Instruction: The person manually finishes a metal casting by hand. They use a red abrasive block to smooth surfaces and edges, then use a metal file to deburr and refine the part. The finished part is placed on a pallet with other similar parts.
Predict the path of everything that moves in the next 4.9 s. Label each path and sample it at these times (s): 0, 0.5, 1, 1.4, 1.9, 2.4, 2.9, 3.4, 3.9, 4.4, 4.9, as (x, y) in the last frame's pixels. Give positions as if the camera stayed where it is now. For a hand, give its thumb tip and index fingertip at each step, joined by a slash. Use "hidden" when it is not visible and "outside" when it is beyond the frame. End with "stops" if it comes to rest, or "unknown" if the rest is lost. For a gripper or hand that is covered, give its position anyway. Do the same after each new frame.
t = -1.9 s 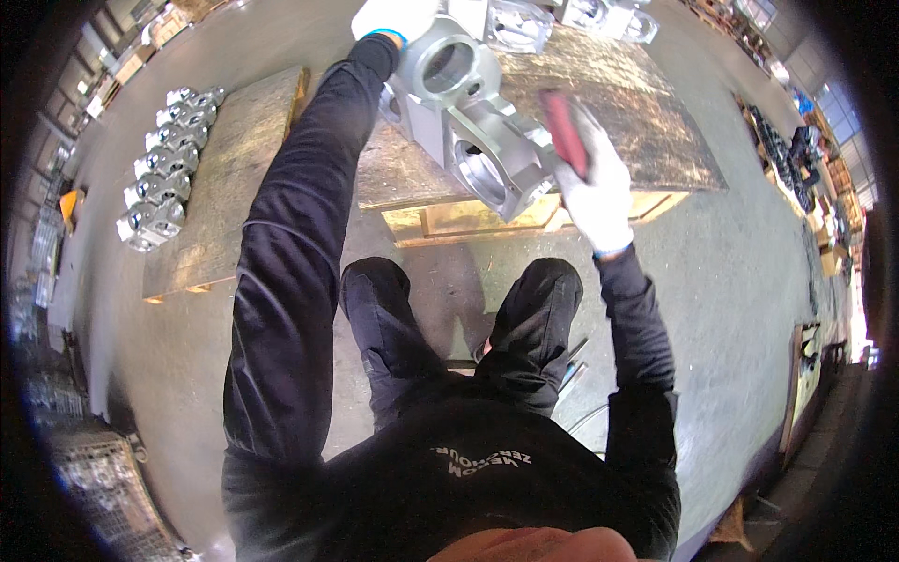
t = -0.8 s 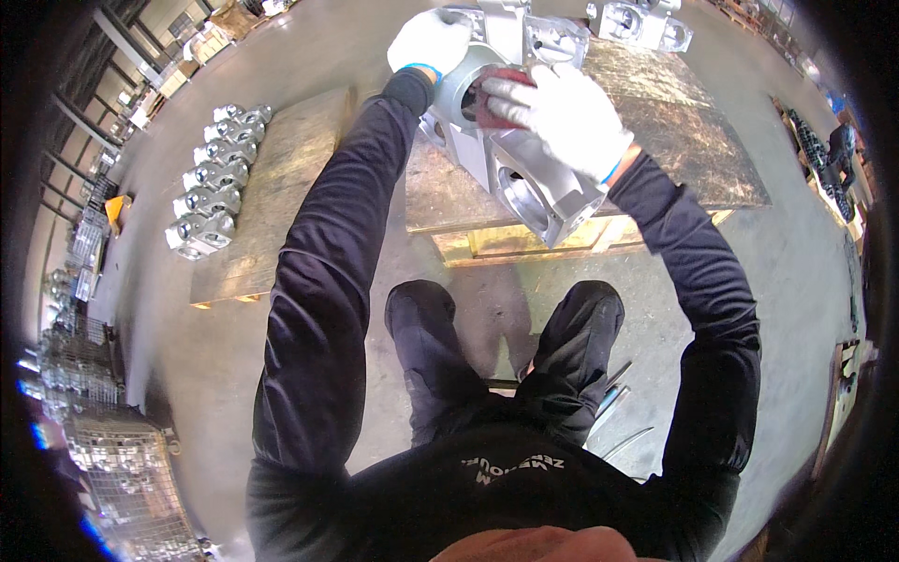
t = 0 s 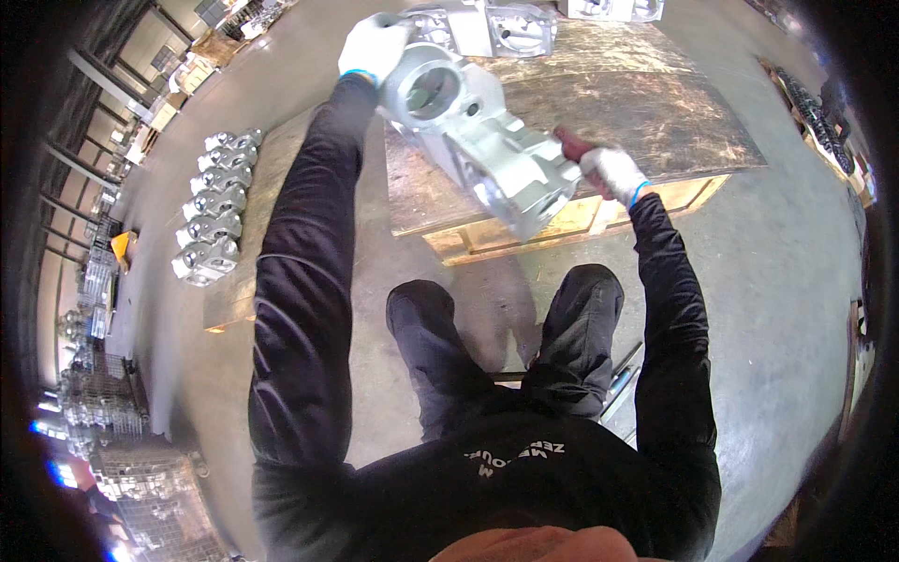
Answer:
silver metal casting: (471, 138) (428, 162) (429, 159) (428, 161) (432, 161) (436, 160) (434, 154) (449, 148) (476, 157) (435, 157) (391, 121)
red abrasive block: (575, 146) (527, 188) (543, 181) (549, 235) (558, 221) (477, 66) (482, 69) (490, 118) (622, 317) hidden hidden
left hand: (401, 27)/(397, 25) (356, 45)/(367, 36) (348, 40)/(354, 32) (351, 42)/(359, 32) (357, 43)/(363, 33) (354, 51)/(367, 40) (356, 53)/(372, 39) (379, 48)/(377, 41) (409, 29)/(406, 34) (394, 51)/(390, 52) (379, 92)/(360, 82)
right hand: (583, 168)/(583, 176) (527, 206)/(513, 175) (538, 197)/(531, 195) (541, 255)/(532, 237) (551, 236)/(543, 206) (487, 85)/(486, 69) (492, 91)/(487, 93) (509, 119)/(502, 115) (648, 312)/(663, 313) (645, 254)/(661, 246) (484, 131)/(455, 172)

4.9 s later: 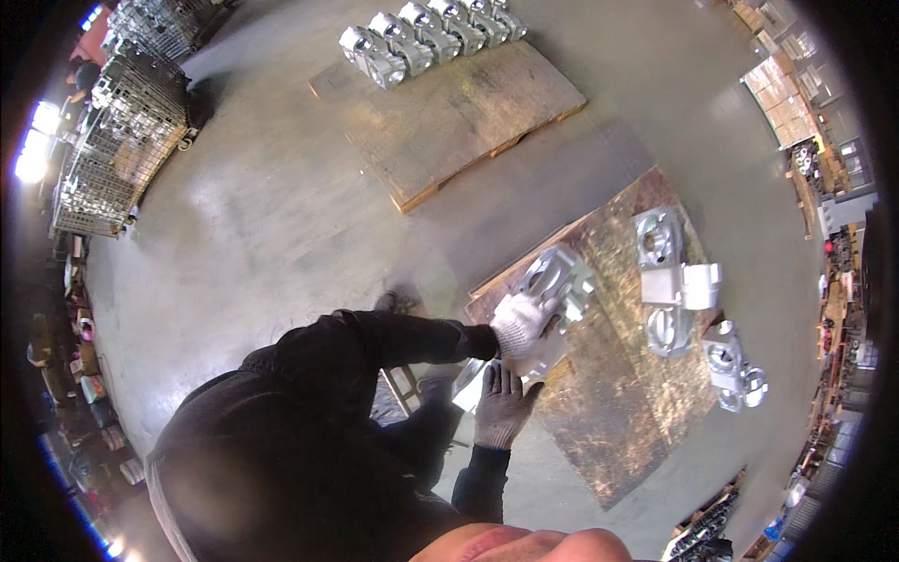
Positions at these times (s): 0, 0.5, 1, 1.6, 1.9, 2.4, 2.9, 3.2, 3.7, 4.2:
silver metal casting: (537, 320) (523, 326) (518, 320) (420, 217) (352, 130) (320, 86) (335, 64) stops
left hand: (551, 322)/(561, 297) (419, 269)/(427, 263) (278, 196)/(278, 199) (384, 118)/(382, 129) (363, 112)/(357, 129) (327, 71)/(322, 82) (336, 56)/(333, 66) (336, 57)/(333, 67) (338, 55)/(335, 60) (250, 131)/(247, 136)
right hand: (540, 384)/(513, 364) (523, 349)/(550, 344) (503, 355)/(518, 345) (424, 225)/(452, 226) (357, 143)/(376, 151) (346, 86)/(344, 93) (347, 63)/(342, 74) (349, 68)/(345, 76) (350, 67)/(349, 79) (339, 150)/(344, 162)

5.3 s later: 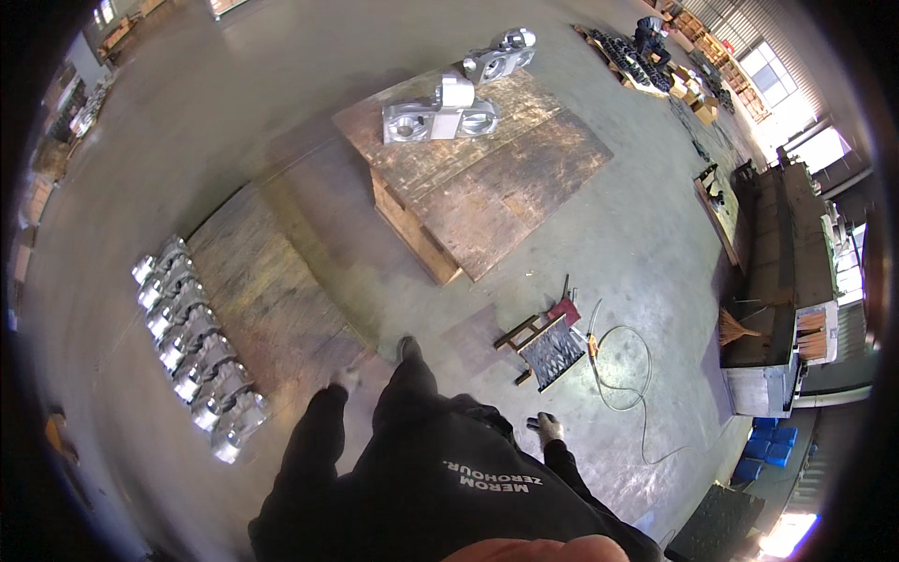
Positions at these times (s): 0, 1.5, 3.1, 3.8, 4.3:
silver metal casting: (442, 115) (438, 129) (512, 208) (465, 163) (433, 170)
silver metal casting: (499, 58) (500, 58) (453, 111) stops
left hand: (362, 369)/(358, 378) (445, 80)/(440, 80) (479, 251)/(461, 237) (501, 252)/(487, 240) unknown
right hand: (540, 413)/(537, 413) (474, 61)/(478, 67) (505, 253)/(498, 246) (597, 249)/(595, 246) (559, 303)/(557, 306)

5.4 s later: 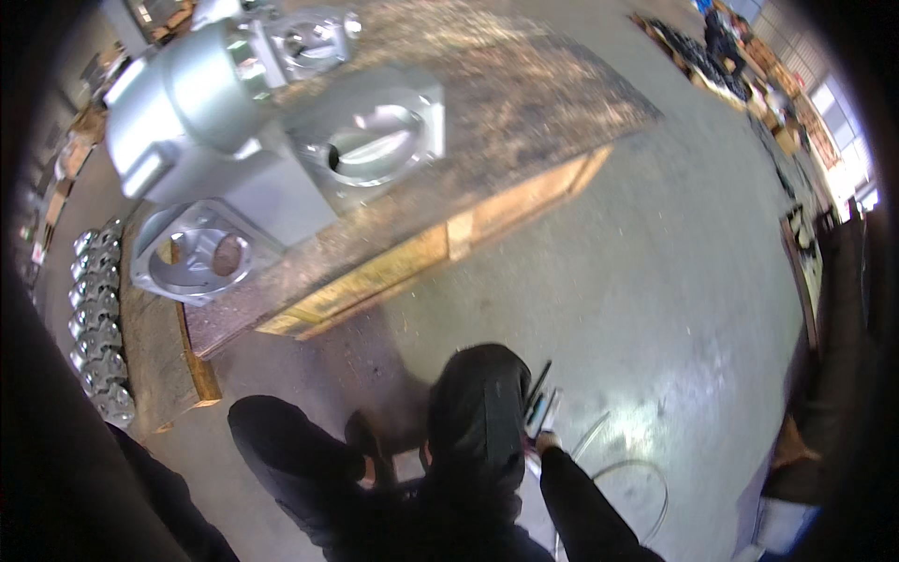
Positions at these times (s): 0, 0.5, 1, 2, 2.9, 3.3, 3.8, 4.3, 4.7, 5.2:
silver metal casting: (260, 176) hidden hidden (230, 212) (208, 207) (219, 197) (217, 193) (226, 187) (232, 183) (233, 180)
metal file with dark handle: (538, 386) (538, 386) (545, 384) (527, 176) (346, 181) (339, 132) (370, 167) (401, 168) (385, 152) (434, 117)
right hand: (531, 438)/(535, 439) (520, 445)/(536, 445) (515, 422)/(526, 435) (522, 277)/(547, 224) (349, 242)/(348, 171) (351, 235)/(361, 155) (379, 259)/(395, 184) (399, 248)/(427, 171) (388, 245)/(411, 166) (430, 238)/(455, 169)

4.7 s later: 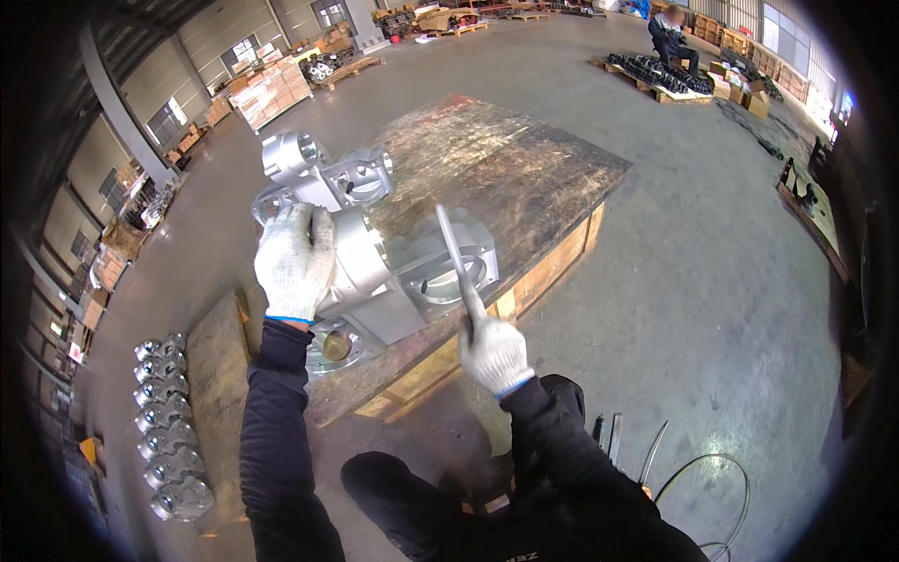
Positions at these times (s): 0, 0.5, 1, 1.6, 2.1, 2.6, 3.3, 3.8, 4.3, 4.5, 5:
silver metal casting: (372, 288) (373, 286) (373, 286) (372, 286) (377, 278) (370, 283) (366, 281) (371, 281) (369, 289) (363, 293) (352, 318)
metal file with dark handle: (455, 260) (477, 234) (485, 238) (506, 229) (488, 236) (488, 228) (481, 222) (470, 212) (465, 201) (491, 193) (479, 216)
left hand: (322, 215)/(314, 211) (321, 216)/(313, 214) (323, 216)/(313, 213) (321, 215)/(312, 211) (320, 218)/(311, 213) (324, 219)/(315, 214) (325, 220)/(317, 215) (317, 219)/(306, 209) (330, 217)/(320, 220) (340, 236)/(331, 236) (402, 355)/(384, 323)
right hand: (466, 316)/(471, 265) (490, 307)/(496, 262) (497, 301)/(500, 253) (540, 275)/(533, 254) (525, 262)/(514, 245) (519, 250)/(507, 238) (511, 239)/(500, 223) (502, 236)/(492, 226) (506, 219)/(494, 203) (523, 210)/(515, 197) (515, 218)/(514, 207)

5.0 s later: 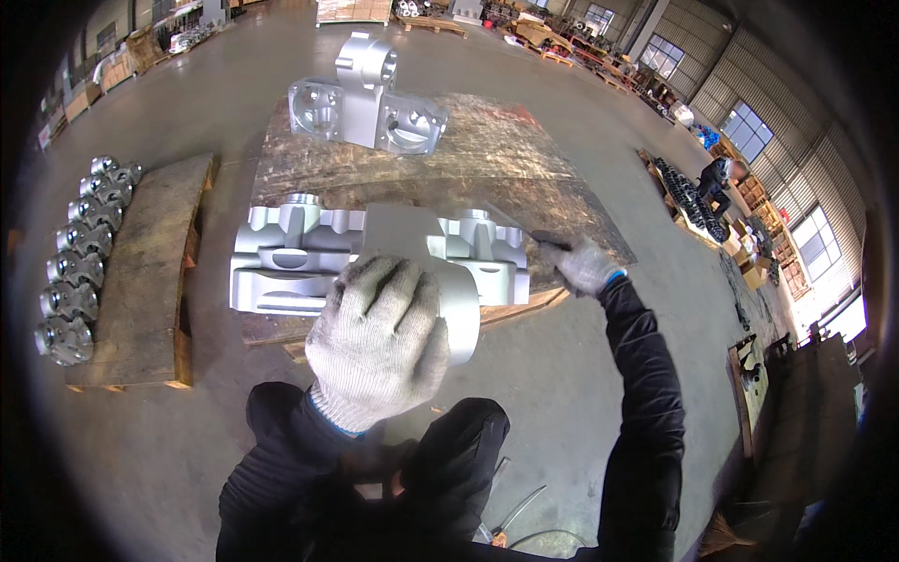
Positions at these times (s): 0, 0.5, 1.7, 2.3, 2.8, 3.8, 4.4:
silver metal casting: (393, 260) (385, 285) (391, 284) (400, 288) (414, 254) (409, 236) (405, 229)
metal file with dark handle: (517, 229) (527, 247) (435, 226) (427, 225) (470, 232) (426, 250) (428, 251)
left hand: (424, 324)/(428, 284) (428, 387)/(443, 356) (420, 396)/(443, 376) (414, 378)/(437, 354) (406, 177)/(398, 162) (396, 133)/(392, 125) (387, 129)/(386, 124)
right hand: (550, 251)/(547, 240) (537, 261)/(539, 259) (464, 256)/(450, 229) (449, 247)/(434, 231) (478, 285)/(470, 261) (425, 267)/(409, 256) (432, 261)/(418, 257)

